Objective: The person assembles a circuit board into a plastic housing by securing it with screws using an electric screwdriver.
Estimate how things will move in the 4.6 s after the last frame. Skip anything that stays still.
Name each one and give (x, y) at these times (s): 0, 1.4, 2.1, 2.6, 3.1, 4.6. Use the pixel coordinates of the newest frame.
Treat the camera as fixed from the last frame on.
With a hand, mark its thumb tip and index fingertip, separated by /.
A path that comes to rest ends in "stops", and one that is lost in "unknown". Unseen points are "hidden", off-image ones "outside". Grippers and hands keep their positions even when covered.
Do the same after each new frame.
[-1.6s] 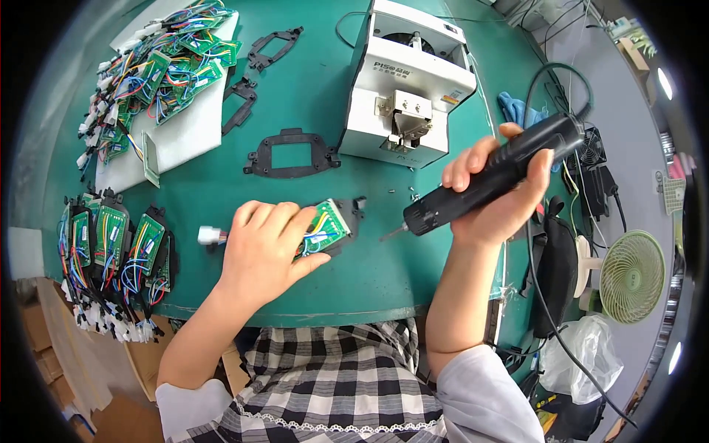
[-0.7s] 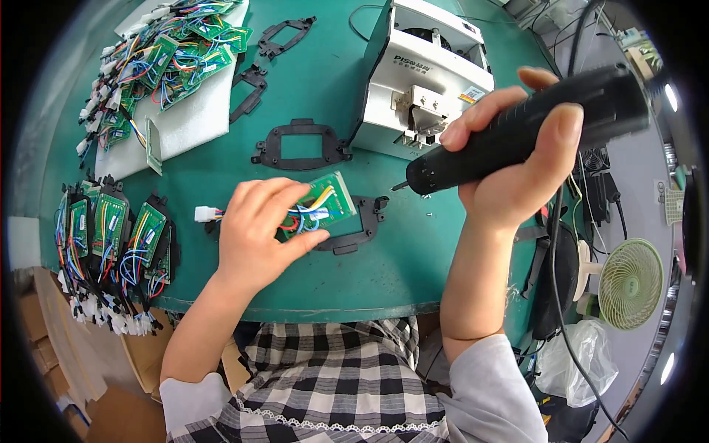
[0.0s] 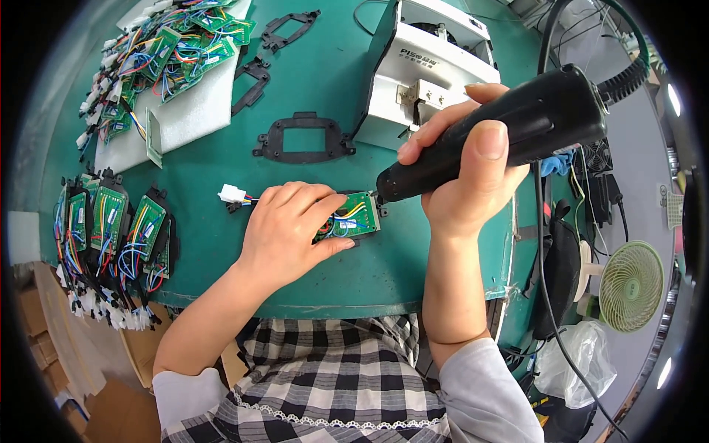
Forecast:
black electric screwdriver: (493, 135) (548, 118) (487, 179) (575, 122) (490, 111) (530, 113)
left hand: (345, 245)/(339, 201) (320, 237)/(314, 192) (319, 239)/(311, 190) (327, 239)/(321, 203) (328, 238)/(323, 208) (321, 216)/(320, 205)
right hand: (497, 126)/(467, 85) (584, 100)/(531, 65) (449, 210)/(448, 128) (642, 123)/(580, 57) (529, 80)/(467, 49) (600, 99)/(518, 46)

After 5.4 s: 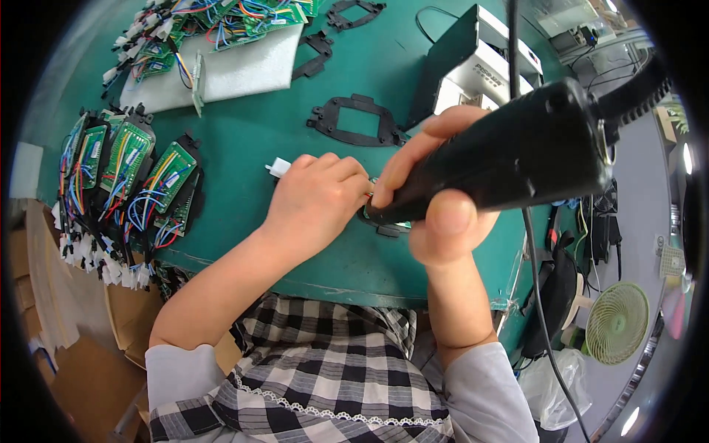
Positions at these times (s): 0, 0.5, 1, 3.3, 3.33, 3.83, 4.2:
black electric screwdriver: (493, 158) (537, 188) (531, 189) (535, 203) (534, 203) (535, 207) (529, 199)
green circuit board with wires: (382, 208) (398, 214) (74, 147) stops
black plastic housing frame: (385, 215) (399, 218) (77, 145) stops
black plastic housing frame: (310, 55) (310, 55) (310, 55) (310, 55) (310, 55) (370, 53) (394, 53)
black plastic housing frame: hidden hidden hidden (348, 15) (348, 15) (348, 15) (334, 2)
white foam sheet: (227, 66) (227, 66) (227, 66) (241, 17) (243, 17) (234, 53) (234, 53)
left hand: (359, 197)/(357, 193) (381, 230)/(393, 185) (70, 169)/(61, 153) (242, 55)/(236, 37) (248, 69)/(236, 47) (373, 62)/(346, 37) (375, 46)/(357, 25)
right hand: (464, 204)/(442, 114) (603, 191)/(560, 129) (587, 184)/(551, 147) (581, 205)/(554, 166) (581, 205)/(553, 166) (582, 205)/(556, 167) (577, 195)/(549, 159)

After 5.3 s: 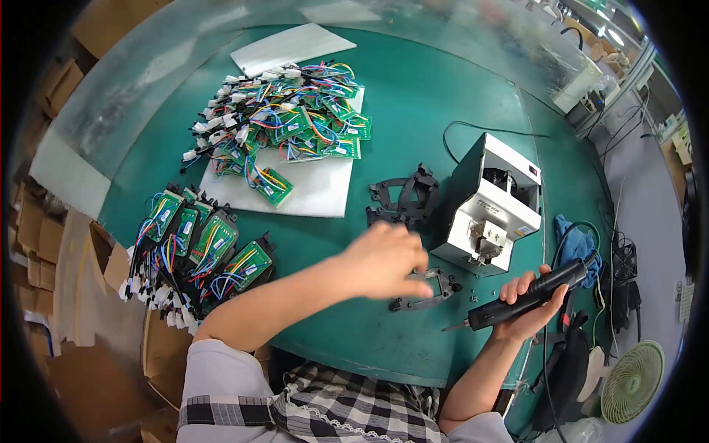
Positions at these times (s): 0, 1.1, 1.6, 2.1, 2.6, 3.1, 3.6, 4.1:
black electric screwdriver: (528, 297) (525, 295) (527, 296) (527, 296) (529, 295) (575, 253) (546, 266) (515, 269)
black plastic housing frame: (427, 290) (402, 332) (412, 309) stops
green circuit board with wires: hidden hidden (336, 171) (406, 329) (406, 312) (400, 285) (403, 293) (409, 305)
left hand: (421, 296)/(414, 269) (401, 332)/(424, 304) (334, 182)/(332, 170) (404, 352)/(423, 338) (396, 330)/(414, 303) (393, 308)/(388, 275) (394, 309)/(393, 278) (401, 324)/(405, 294)
right hand: (567, 287)/(543, 265) (565, 283)/(541, 262) (567, 287)/(543, 264) (568, 284)/(544, 263) (569, 287)/(545, 263) (582, 242)/(579, 215) (573, 258)/(550, 226) (511, 262)/(510, 235)

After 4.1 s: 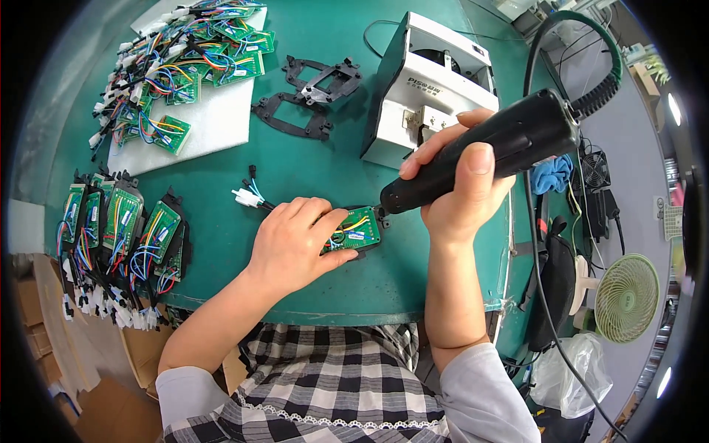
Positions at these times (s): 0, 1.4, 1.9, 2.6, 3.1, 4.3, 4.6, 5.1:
black electric screwdriver: (479, 155) (542, 123) (483, 182) (528, 172) (533, 131) (535, 140) (551, 126) (556, 134)
left hand: (348, 255)/(342, 217) (334, 255)/(322, 209) (333, 249)/(320, 206) (331, 251)/(324, 210) (334, 256)/(327, 224) (340, 253)/(329, 227) (336, 240)/(326, 228) (348, 223)/(339, 202)
right hand: (471, 142)/(462, 114) (552, 88)/(533, 77) (488, 172)/(471, 132) (576, 168)/(530, 117) (563, 100)/(528, 80) (586, 137)/(534, 73) (574, 93)/(541, 82) (611, 116)/(556, 79)

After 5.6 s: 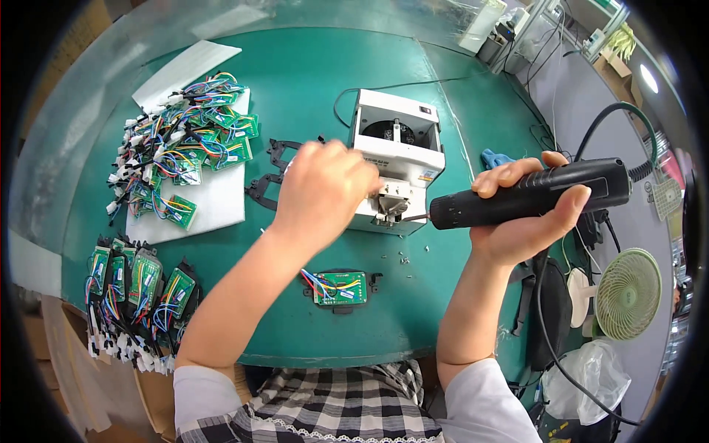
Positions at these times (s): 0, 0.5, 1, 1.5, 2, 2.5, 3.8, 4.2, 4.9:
black electric screwdriver: (530, 196) (479, 165) (474, 175) (465, 193) (417, 235) (349, 248) (444, 232) (435, 235) (490, 245)
black plastic housing frame: (340, 290) (341, 286) (341, 288) (340, 288) (341, 287) (341, 293) (119, 275) stops
green circuit board with wires: (340, 288) (341, 284) (340, 285) (340, 285) (341, 284) (340, 291) (116, 277) stops
black plastic housing frame: (269, 192) (269, 192) (269, 192) (269, 192) (269, 192) (269, 192) (269, 192) (286, 191) (274, 213)
black plastic housing frame: (286, 155) (286, 155) (286, 155) (286, 155) (286, 155) (286, 155) (286, 155) (281, 152) (324, 292)
left hand: (372, 186)/(366, 183) (325, 298)/(322, 280) (320, 288)/(324, 278) (320, 287)/(324, 277) (323, 286)/(325, 276) (322, 280)/(323, 274) (117, 287)/(98, 271) (303, 173)/(292, 156) (297, 264)/(302, 211)
right hand: (593, 196)/(540, 149) (479, 146)/(470, 124) (474, 151)/(465, 128) (460, 165)/(459, 148) (439, 237)/(412, 179) (316, 276)/(331, 214) (496, 206)/(449, 186) (486, 209)/(438, 192) (545, 231)/(504, 200)

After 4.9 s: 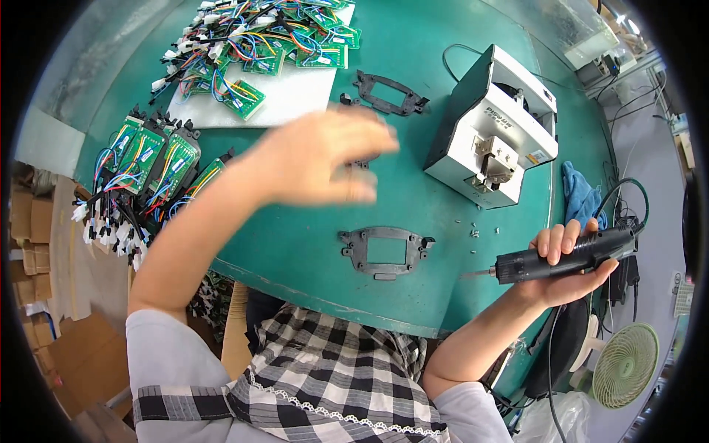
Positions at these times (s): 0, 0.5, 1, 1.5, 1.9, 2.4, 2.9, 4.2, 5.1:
black electric screwdriver: (565, 256) (560, 244) (580, 239) (600, 178) (561, 199) (527, 178) (516, 176) (555, 210) (589, 216)
black plastic housing frame: (385, 250) (385, 250) (385, 250) (385, 250) (398, 232) (394, 234) (393, 234) (397, 233) (406, 242)
green circuit board with wires: (326, 56) (343, 63) (387, 243) (386, 206) (395, 231) (393, 232) (393, 233) (393, 229) (401, 239)
left hand: (365, 199)/(391, 141) (335, 93)/(326, 42) (368, 267)/(379, 224) (372, 233)/(362, 190) (382, 255)/(377, 219) (380, 256)/(374, 226) (380, 259)/(376, 224) (381, 256)/(379, 215) (380, 263)/(389, 219)
right hand: (614, 266)/(595, 218) (608, 246)/(585, 205) (627, 263)/(608, 204) (620, 159)/(599, 132) (601, 191)/(563, 151) (517, 162)/(511, 136) (509, 169)/(498, 137) (576, 199)/(553, 161) (637, 217)/(604, 164)

